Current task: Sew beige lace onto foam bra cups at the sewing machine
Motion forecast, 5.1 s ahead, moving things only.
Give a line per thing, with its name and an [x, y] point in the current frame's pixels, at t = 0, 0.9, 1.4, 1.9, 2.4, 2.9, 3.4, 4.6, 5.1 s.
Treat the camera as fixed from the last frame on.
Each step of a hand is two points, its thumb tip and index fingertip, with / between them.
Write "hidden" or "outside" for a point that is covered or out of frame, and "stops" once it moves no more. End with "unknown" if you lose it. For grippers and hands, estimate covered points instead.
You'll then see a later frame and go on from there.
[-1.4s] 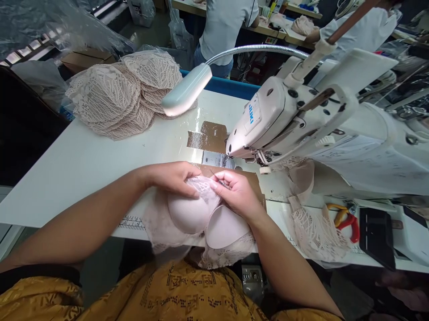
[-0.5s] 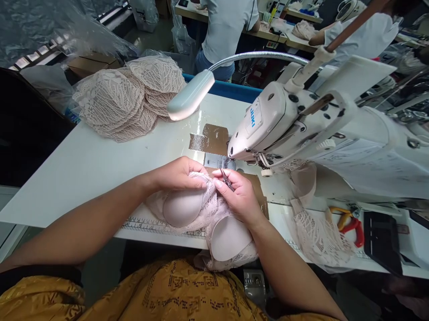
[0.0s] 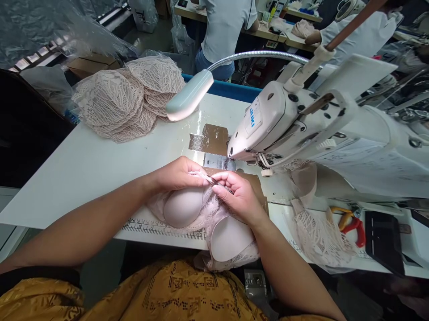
foam bra cup with beige lace (first): [182, 204] [188, 209] [205, 183] [204, 173] [203, 172] [205, 166] [205, 165] [204, 156] [204, 155]
black metal thread snips: [219, 183] [220, 185] [241, 185] [228, 186] [227, 190] [226, 185] [228, 186] [234, 185] [226, 192]
left hand: [211, 183]/[208, 186] [211, 184]/[206, 189] [210, 160]/[212, 154] [217, 181]/[225, 169] [221, 180]/[221, 175] [222, 174]/[225, 165] [218, 176]/[225, 167] [218, 182]/[221, 175] [216, 183]/[224, 179]
right hand: [213, 186]/[210, 180] [213, 187]/[218, 183] [234, 185]/[237, 192] [231, 188]/[224, 176] [229, 188]/[223, 183] [230, 187]/[224, 172] [231, 187]/[224, 173] [237, 185]/[227, 172] [232, 189]/[221, 178]

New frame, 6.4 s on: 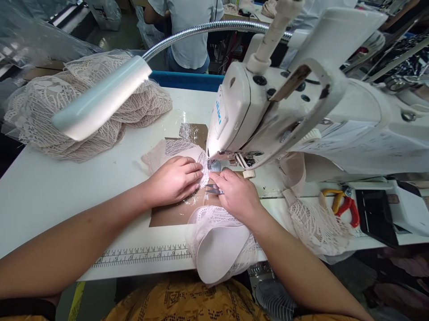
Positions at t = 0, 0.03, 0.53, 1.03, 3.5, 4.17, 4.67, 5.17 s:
foam bra cup with beige lace (first): [180, 159] [179, 159] [183, 164] [115, 214] hidden hidden hidden hidden
foam bra cup with beige lace (second): [222, 245] [222, 245] [222, 246] [171, 237] hidden hidden hidden hidden
foam bra cup with beige lace (third): [292, 169] [292, 169] [292, 169] [292, 169] hidden [107, 204] [110, 205] [127, 233]
foam bra cup with beige lace (fourth): [318, 226] [318, 226] [318, 226] [318, 226] hidden [107, 312] [37, 262] [34, 223]
black metal thread snips: [214, 189] [214, 189] [254, 226] [185, 201] outside [86, 300] [219, 223] [284, 219]
left hand: [200, 184]/[204, 176] [199, 184]/[204, 176] [184, 162]/[183, 149] [107, 197]/[123, 191] unknown
right hand: [222, 187]/[209, 175] [222, 187]/[209, 174] [240, 230]/[246, 228] [175, 204]/[180, 206] [252, 316]/[209, 286] [112, 281]/[121, 259] [214, 222]/[208, 207] [191, 281]/[183, 239]

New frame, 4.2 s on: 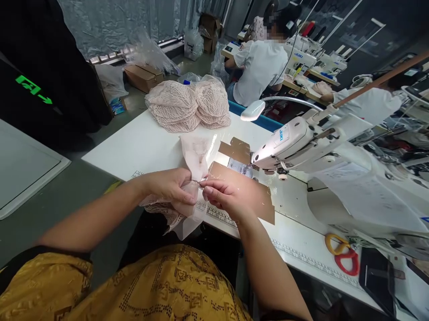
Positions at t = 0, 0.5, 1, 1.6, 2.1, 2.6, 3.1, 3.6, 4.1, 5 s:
foam bra cup with beige lace (third): [197, 156] [190, 159] [202, 176] [249, 221] [250, 226] [231, 244] [225, 234] [223, 227] [224, 197] [218, 225]
foam bra cup with beige lace (fourth): [176, 212] [138, 171] [144, 150] stops
black metal thread snips: [203, 183] [251, 203] [293, 223] stops
left hand: [198, 203]/[204, 197] [169, 160]/[174, 151] [208, 194]/[208, 197] [240, 236]/[237, 233] [225, 214]/[222, 205] [226, 245]/[243, 197] [220, 241]/[224, 238] [230, 212]/[221, 219] [229, 223]/[231, 207] [220, 229]/[215, 225]
right hand: [205, 187]/[197, 186] [246, 201]/[241, 194] [231, 219]/[239, 189] [257, 222]/[255, 217] [273, 227]/[282, 231] [228, 237]/[224, 235] [233, 225]/[239, 204] [243, 222]/[241, 227] [248, 206]/[243, 211] [230, 213]/[231, 219]

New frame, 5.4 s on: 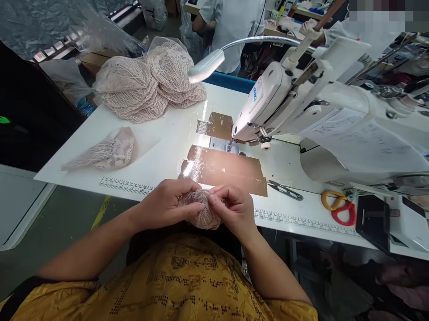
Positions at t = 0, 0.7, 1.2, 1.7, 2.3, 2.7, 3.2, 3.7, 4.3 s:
foam bra cup with beige lace (third): [202, 210] [204, 209] [209, 205] [212, 193] [210, 145] [210, 153] [212, 144] [212, 140] [187, 145]
left hand: [200, 206]/[203, 197] [206, 199]/[206, 201] [216, 194]/[209, 196] [223, 174]/[215, 179] [228, 161]/[222, 166] [230, 159]/[229, 161] [229, 151]/[230, 150] [227, 148]/[230, 144] [194, 150]/[194, 139]
right hand: [210, 197]/[212, 204] [212, 195]/[215, 204] [216, 188]/[218, 193] [223, 172]/[225, 180] [239, 160]/[230, 159] [237, 166]/[227, 167] [237, 162]/[227, 155] [239, 164]/[227, 156] [234, 160]/[227, 154]

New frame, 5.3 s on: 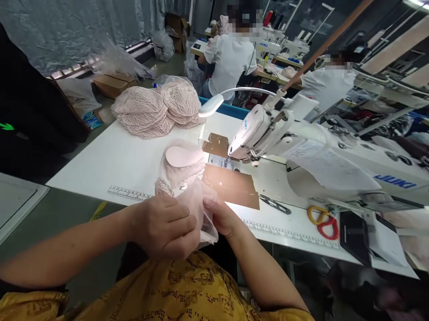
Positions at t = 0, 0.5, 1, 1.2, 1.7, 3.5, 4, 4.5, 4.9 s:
foam bra cup with beige lace (third): [182, 167] [182, 167] [150, 155] stops
foam bra cup with beige lace (fourth): [198, 212] [232, 212] [219, 195] [186, 195] [198, 197] [211, 204] [197, 215] [201, 210] [200, 212]
left hand: [186, 238]/[190, 244] [198, 203]/[189, 202] [176, 194]/[176, 169] [187, 222]/[202, 214] [191, 193]/[199, 197] [204, 232]/[211, 218] [200, 212]/[199, 203] [201, 206]/[202, 201] [207, 196]/[204, 200]
right hand: [205, 198]/[184, 201] [257, 203]/[244, 194] [221, 228]/[217, 230] [197, 224]/[194, 226] [225, 199]/[227, 203] [231, 191]/[230, 200] [204, 208]/[205, 207] [208, 194]/[212, 203] [210, 193]/[213, 201]

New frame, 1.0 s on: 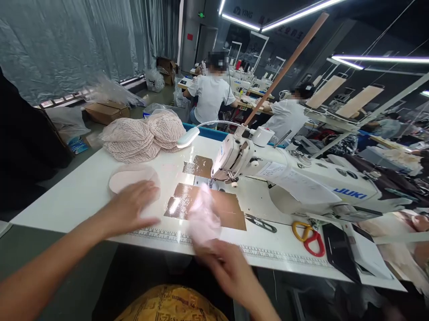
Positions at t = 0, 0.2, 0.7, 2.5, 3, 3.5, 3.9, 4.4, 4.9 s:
foam bra cup with beige lace (fourth): [204, 218] [170, 222] [182, 223] [195, 230] [181, 243] [185, 238] [184, 240] [182, 241] [179, 185]
left hand: [159, 222]/[160, 195] [169, 254]/[185, 242] [172, 220]/[182, 224] [186, 264]/[195, 246] [181, 241]/[182, 231] [183, 234]/[185, 227] [188, 223]/[187, 227] [189, 207]/[184, 216] [197, 188]/[195, 194]
right hand: [204, 257]/[201, 259] [179, 255]/[176, 258] [206, 224]/[209, 228] [211, 215]/[213, 224] [185, 235]/[187, 234] [190, 220]/[194, 229] [192, 218]/[195, 227] [196, 210]/[201, 216] [223, 199]/[218, 200]

